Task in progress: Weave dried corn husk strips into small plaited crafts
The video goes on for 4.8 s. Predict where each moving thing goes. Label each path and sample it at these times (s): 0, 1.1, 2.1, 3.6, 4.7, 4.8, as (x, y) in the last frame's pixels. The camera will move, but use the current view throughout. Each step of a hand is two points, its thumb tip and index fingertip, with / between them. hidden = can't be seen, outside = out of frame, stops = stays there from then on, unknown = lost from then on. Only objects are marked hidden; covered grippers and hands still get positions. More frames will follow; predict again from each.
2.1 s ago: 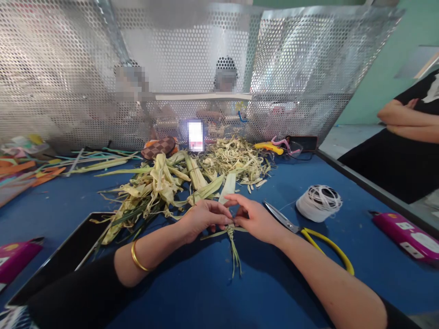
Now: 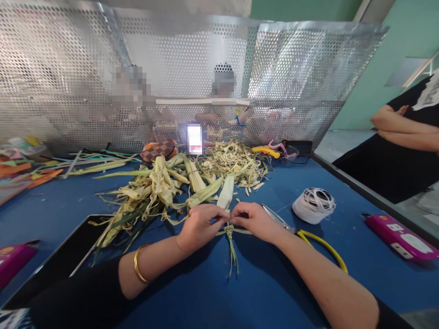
small plaited corn husk craft: (229, 231) (231, 220) (229, 220) (237, 212) (231, 221) (232, 222)
left hand: (225, 217)/(229, 221) (216, 209)/(214, 214) (223, 201)/(221, 207) (240, 214)/(235, 202) (234, 217)/(233, 220) (233, 217)/(231, 219)
right hand: (231, 221)/(232, 224) (245, 221)/(247, 223) (230, 213)/(234, 217) (240, 200)/(243, 203) (237, 208)/(244, 204) (240, 206)/(249, 194)

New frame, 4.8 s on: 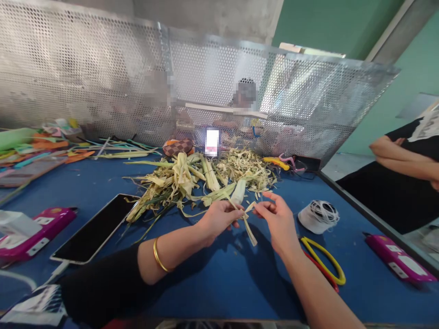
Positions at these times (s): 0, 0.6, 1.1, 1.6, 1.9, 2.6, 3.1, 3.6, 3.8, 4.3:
small plaited corn husk craft: (245, 217) (244, 218) (245, 216) (245, 219) (244, 215) (242, 217) (240, 217) (234, 207) (238, 207) (238, 208)
left hand: (247, 213)/(244, 214) (250, 218)/(248, 222) (250, 215)/(244, 219) (250, 213)/(245, 219) (247, 211)/(243, 218) (251, 213)/(247, 219) (248, 212)/(244, 220) (239, 204)/(238, 211) (243, 204)/(240, 208) (245, 205)/(235, 212)
right hand: (255, 203)/(262, 196) (246, 210)/(247, 213) (248, 210)/(247, 213) (247, 211)/(246, 217) (244, 215)/(245, 217) (244, 217)/(243, 213) (244, 216)/(244, 211) (272, 231)/(271, 225) (291, 240)/(289, 235) (241, 210)/(240, 212)

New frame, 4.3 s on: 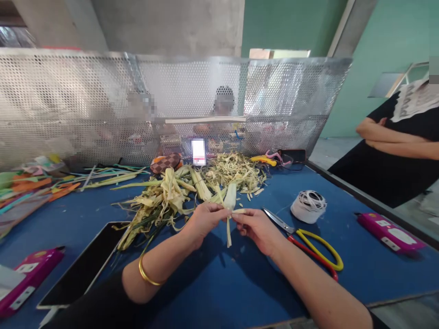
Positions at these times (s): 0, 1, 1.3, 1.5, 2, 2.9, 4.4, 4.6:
small plaited corn husk craft: (228, 215) (229, 216) (228, 216) (225, 213) (225, 204) (226, 192) (232, 190) (233, 190)
scissors with red and yellow handles: (293, 233) (293, 233) (293, 233) (293, 233) (292, 233) (254, 189) (250, 199) (252, 198)
right hand: (231, 216)/(232, 218) (231, 216)/(232, 216) (232, 217)/(232, 218) (243, 209)/(245, 210) (311, 258)/(299, 237) (257, 192)/(250, 194) (244, 203)/(248, 212) unknown

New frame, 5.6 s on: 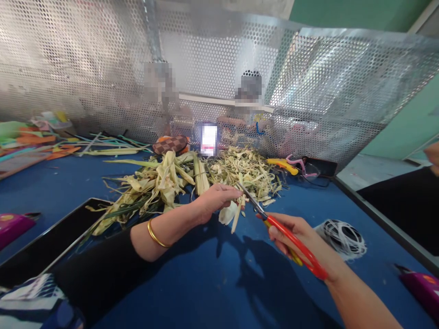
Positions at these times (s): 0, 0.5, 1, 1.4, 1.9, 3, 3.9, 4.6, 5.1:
small plaited corn husk craft: (240, 199) (241, 199) (246, 194) (255, 205) (235, 190) (231, 186) (230, 185) (231, 183) (247, 198)
scissors with red and yellow handles: (265, 217) (267, 217) (286, 202) (277, 209) (281, 214) (269, 219) (270, 216) (248, 236) (236, 262)
left hand: (245, 195)/(245, 201) (245, 196)/(243, 203) (250, 190)/(244, 197) (256, 202)/(253, 206) (240, 182)/(236, 184) (236, 178)/(236, 183) (232, 177)/(231, 181) (236, 177)/(230, 180) (249, 190)/(244, 196)
right hand: (265, 227)/(256, 224) (263, 228)/(258, 227) (271, 215)/(275, 200) (261, 222)/(266, 208) (266, 228)/(271, 204) (261, 227)/(260, 213) (262, 224)/(263, 213) (259, 248)/(251, 237) (264, 223)/(258, 231)

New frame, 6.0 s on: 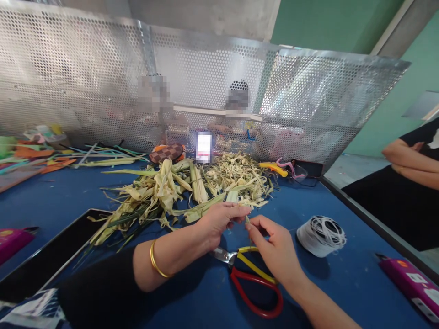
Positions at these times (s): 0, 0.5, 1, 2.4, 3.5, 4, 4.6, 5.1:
small plaited corn husk craft: (247, 219) (251, 219) (246, 217) (249, 217) (243, 214) (247, 225) (256, 228) (261, 218)
left hand: (251, 211)/(244, 216) (256, 212)/(248, 214) (253, 208)/(244, 213) (252, 223)/(248, 216) (251, 208)/(242, 216) (253, 219)/(246, 225) (255, 237)/(250, 241) (262, 223)/(260, 230)
right hand: (246, 225)/(249, 239) (248, 219)/(249, 232) (249, 219)/(250, 231) (249, 225)/(258, 237) (253, 229)/(259, 239) (266, 211)/(268, 216) (257, 223)/(258, 226) (266, 217)/(260, 209)

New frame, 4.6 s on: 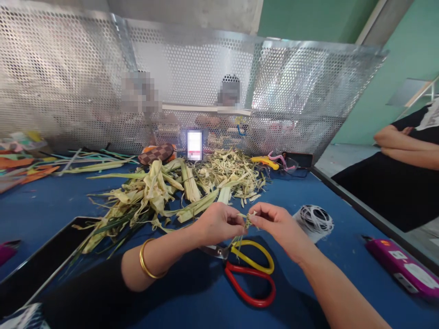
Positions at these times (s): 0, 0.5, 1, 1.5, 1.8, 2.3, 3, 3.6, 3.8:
small plaited corn husk craft: (247, 221) (250, 212) (248, 212) (248, 215) (240, 232) hidden hidden hidden hidden
wide pale corn husk leaf: (224, 196) (224, 196) (224, 196) (224, 196) (224, 196) (218, 206) (223, 202) (219, 202) (219, 203)
left hand: (247, 231)/(242, 235) (251, 216)/(251, 223) (250, 220)/(249, 225) (244, 213)/(244, 214) (217, 178)/(220, 179) (212, 193)/(219, 188) (227, 192)/(225, 195) (226, 191)/(225, 192) (226, 189)/(223, 192)
right hand: (248, 216)/(249, 220) (256, 210)/(250, 202) (247, 211)/(247, 206) (249, 215)/(251, 216) (240, 225)/(244, 226) (223, 207)/(230, 199) (222, 201)/(225, 203) (230, 194)/(232, 200) (222, 205)/(225, 209)

